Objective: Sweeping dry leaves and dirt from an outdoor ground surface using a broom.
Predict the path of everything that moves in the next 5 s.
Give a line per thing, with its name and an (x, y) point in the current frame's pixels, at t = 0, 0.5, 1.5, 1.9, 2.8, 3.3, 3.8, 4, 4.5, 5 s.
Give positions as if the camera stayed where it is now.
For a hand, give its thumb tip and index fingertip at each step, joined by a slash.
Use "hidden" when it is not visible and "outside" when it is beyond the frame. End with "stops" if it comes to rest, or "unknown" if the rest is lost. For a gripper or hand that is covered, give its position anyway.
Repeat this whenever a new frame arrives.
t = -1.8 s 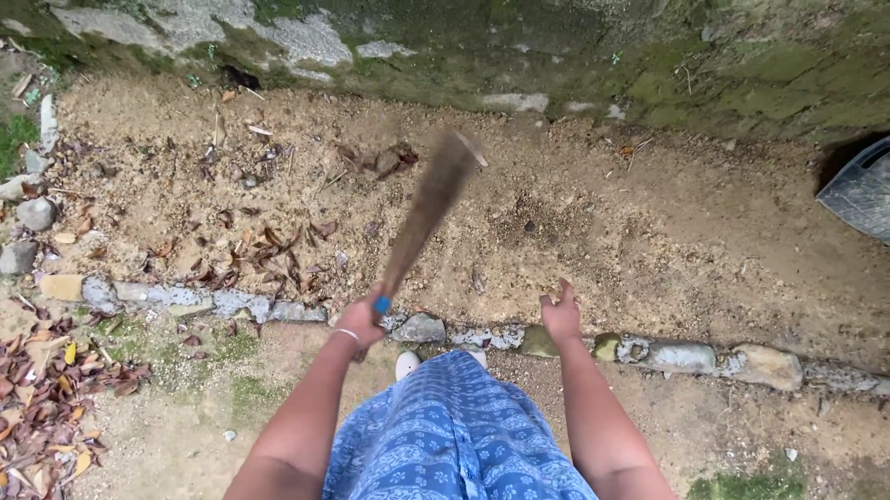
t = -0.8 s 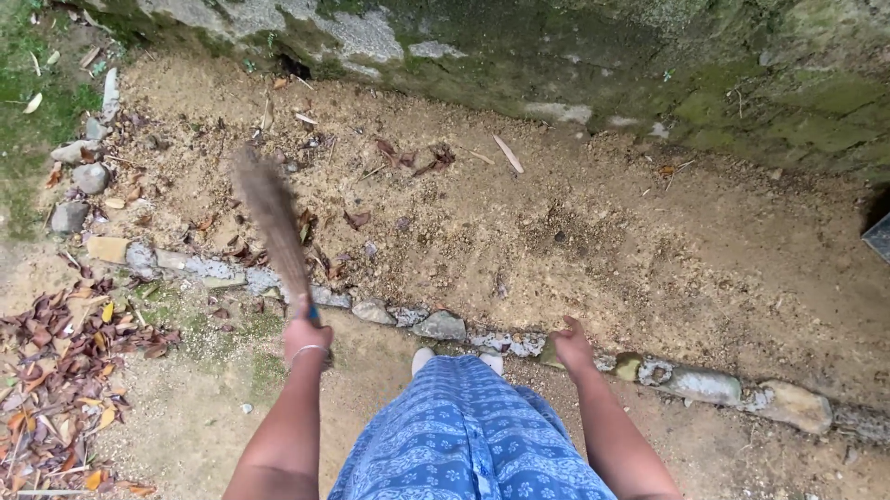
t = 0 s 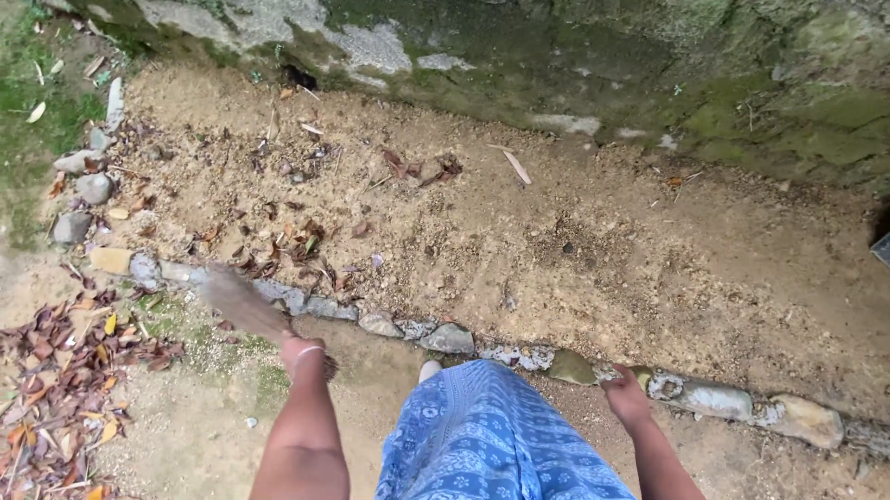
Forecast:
stick broom with blue band: (261, 317) (479, 286) (225, 298) (538, 322) (321, 234) (548, 293) (297, 226) (381, 215) (751, 314) outside
left hand: (316, 346)/(283, 331) (438, 363)/(444, 345) (297, 346)/(268, 329) (464, 365)/(487, 340) (350, 304)/(333, 277) (517, 344)/(517, 315) (354, 274)/(338, 271) (398, 279)/(393, 271) (590, 348)/(614, 322) (642, 325)/(639, 313)
right hand: (606, 384)/(616, 366) (568, 370)/(572, 343) (555, 352)/(564, 329) (606, 376)/(619, 359) (547, 292)/(549, 274) (613, 395)/(610, 376) (579, 392)/(585, 371) (543, 347)/(542, 332) (675, 379)/(680, 384) outside

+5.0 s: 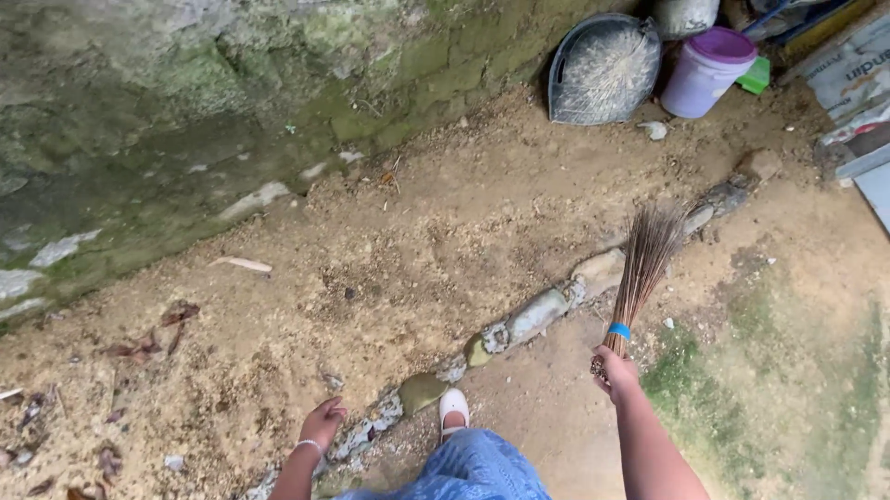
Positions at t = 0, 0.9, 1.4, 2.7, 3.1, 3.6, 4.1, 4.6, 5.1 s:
stick broom with blue band: (637, 287) (354, 349) (521, 183) (506, 237) (186, 420) (339, 307) (363, 350) outside (442, 271)
left hand: (340, 413)/(343, 395) (349, 414)/(342, 394) (321, 470)/(313, 451) outside outside outside outside outside outside
right hand: (599, 348)/(602, 351) (485, 366)/(460, 348) (497, 216)/(505, 224) (456, 273)/(454, 270) (268, 427)/(263, 420) (415, 367)/(420, 351) (370, 410)/(364, 403) (291, 485)/(271, 477) (453, 335)/(458, 332)

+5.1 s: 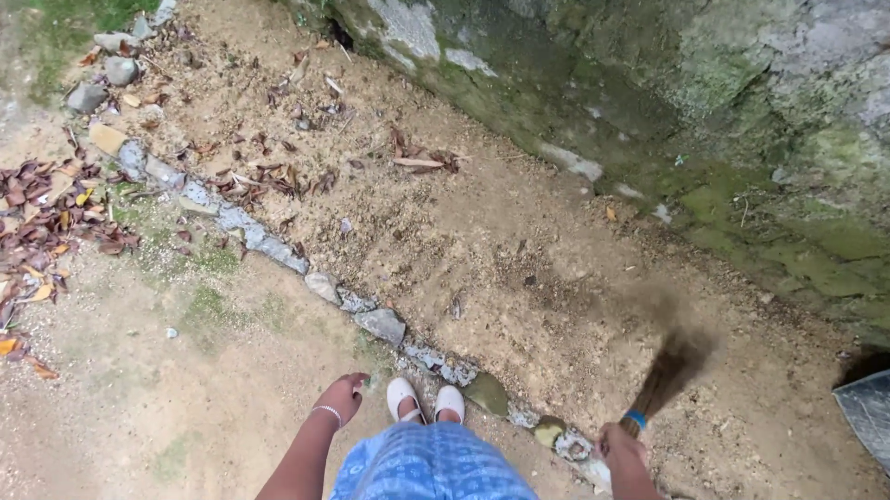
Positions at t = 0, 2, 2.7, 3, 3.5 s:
stick broom with blue band: (659, 387) (426, 204) (613, 216) (463, 200) (698, 301)
left hand: (354, 397)/(369, 376) (369, 321)/(382, 305) unknown
right hand: (604, 430)/(609, 432) (546, 281)/(534, 265) (592, 259)/(594, 263) (544, 271)/(544, 253) (643, 317)/(644, 330)

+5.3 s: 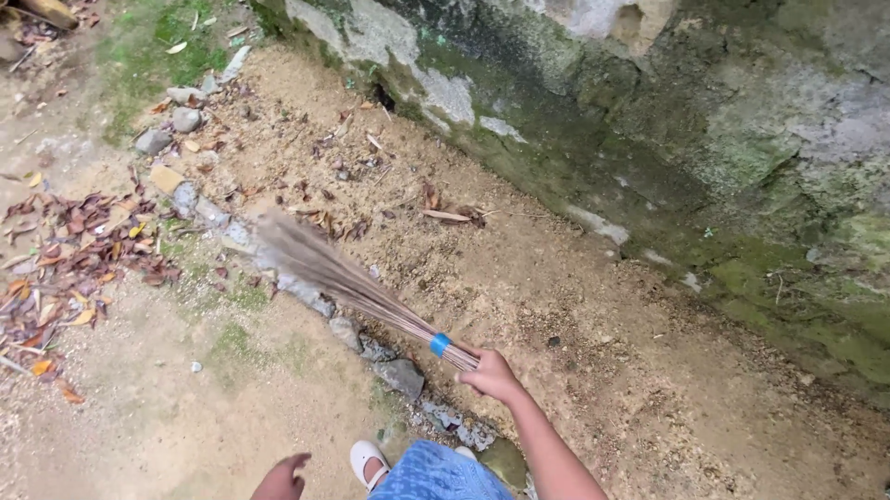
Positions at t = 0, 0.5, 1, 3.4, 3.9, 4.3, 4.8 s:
stick broom with blue band: (369, 297) (590, 452) (298, 367) (473, 425) (390, 348) (261, 231) (237, 173)
left hand: (298, 481)/(311, 451) (264, 461)/(276, 433) outside (171, 413)/(186, 398) (173, 354)/(186, 346) (195, 257)/(207, 251) (255, 218)/(262, 224)
right hand: (464, 382)/(462, 351) (553, 426)/(552, 422) (312, 403)/(314, 408) (461, 442)/(459, 449) (366, 349)/(365, 353) (265, 265)/(267, 273) (194, 220)/(221, 213)

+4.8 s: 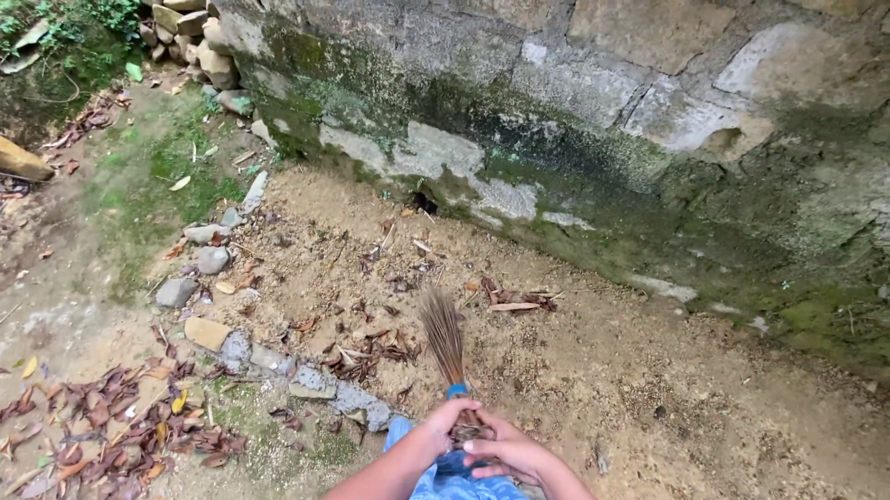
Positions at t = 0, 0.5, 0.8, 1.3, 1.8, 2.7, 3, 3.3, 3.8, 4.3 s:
stick broom with blue band: (449, 361) (345, 350) (325, 311) (574, 400) (397, 366) (478, 394) (370, 388) (288, 369) (547, 353) (595, 449)
left hand: (475, 405)/(476, 407) (359, 405)/(335, 382) (361, 365)/(340, 344) (468, 422)/(468, 402) (385, 398)/(398, 414) (430, 446)/(443, 412) (352, 438)/(344, 423) (313, 415)/(297, 398) (498, 421)/(496, 392) (352, 409)/(356, 408)
right hand: (470, 449)/(463, 419) (560, 416)/(553, 409) (512, 401)/(504, 397) (530, 413)/(533, 419) (403, 419)/(405, 413) (547, 435)/(548, 421) (540, 415)/(538, 402) (507, 414)/(501, 404) (488, 378)/(482, 384) (541, 442)/(545, 452)

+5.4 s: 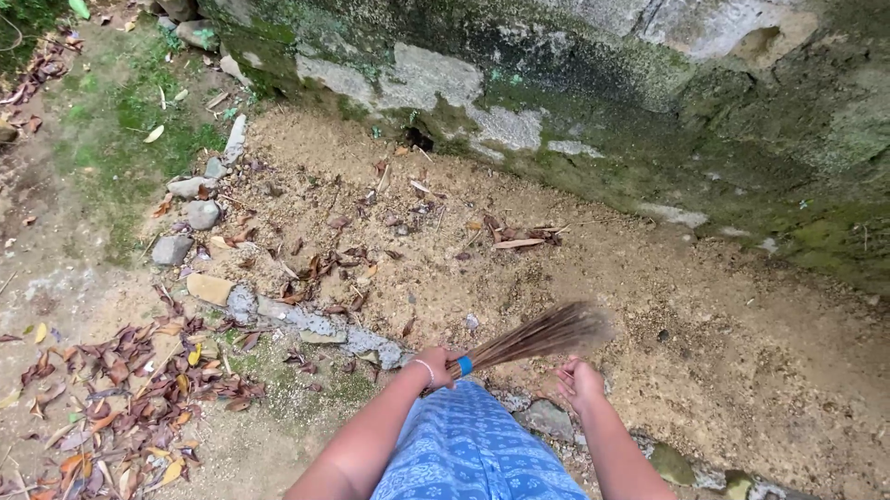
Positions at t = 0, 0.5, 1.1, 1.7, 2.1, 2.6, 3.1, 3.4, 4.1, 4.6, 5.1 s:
stick broom with blue band: (515, 344) (316, 332) (495, 252) (494, 323) (311, 269) (472, 351) (274, 294) (464, 253) (465, 329) (378, 279) (457, 349)
left hand: (454, 391)/(465, 355) (314, 401)/(298, 375) (467, 340)/(463, 296) (359, 357)/(356, 354) (377, 296)/(362, 314) (437, 408)/(442, 371) (327, 351)/(304, 341) (452, 348)/(446, 316) (375, 356)/(374, 355) (425, 351)/(388, 319) (437, 393)/(436, 376)
right hand: (567, 367)/(571, 355) (552, 357)/(554, 346) (471, 299)/(455, 308) (483, 358)/(484, 361) (387, 336)/(386, 330) (539, 342)/(540, 341) (500, 337)/(500, 330) (453, 306)/(444, 314) (467, 360)/(468, 369) (462, 327)/(454, 322) (536, 342)/(534, 332)

